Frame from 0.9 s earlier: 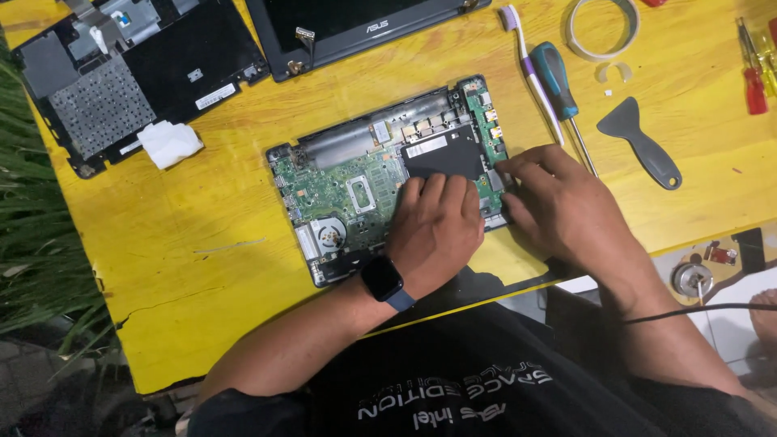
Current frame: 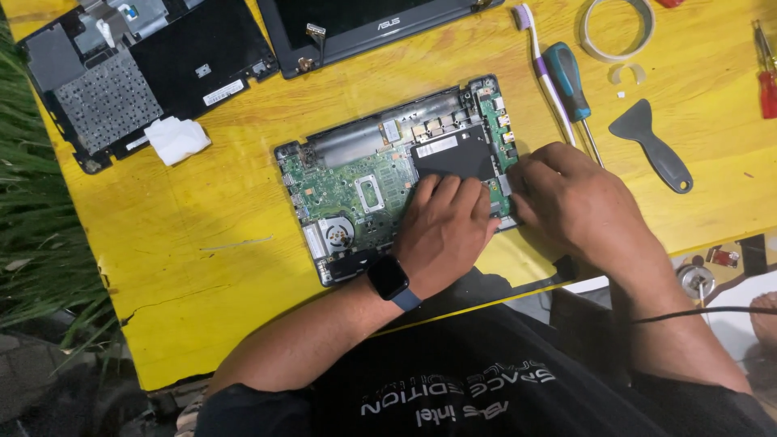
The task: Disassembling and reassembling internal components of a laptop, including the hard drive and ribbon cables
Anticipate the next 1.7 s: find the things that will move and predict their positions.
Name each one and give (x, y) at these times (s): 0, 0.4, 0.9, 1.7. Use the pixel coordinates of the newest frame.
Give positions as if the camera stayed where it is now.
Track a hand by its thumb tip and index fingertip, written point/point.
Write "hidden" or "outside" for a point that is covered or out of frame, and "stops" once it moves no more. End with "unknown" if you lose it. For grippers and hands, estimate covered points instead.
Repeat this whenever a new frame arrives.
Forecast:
left hand: (497, 225)/(478, 205) (502, 226)/(487, 193) (497, 223)/(489, 189) (483, 207)/(481, 198)
right hand: (516, 191)/(519, 178) (514, 196)/(515, 164) (512, 197)/(510, 161) (527, 158)/(505, 120)

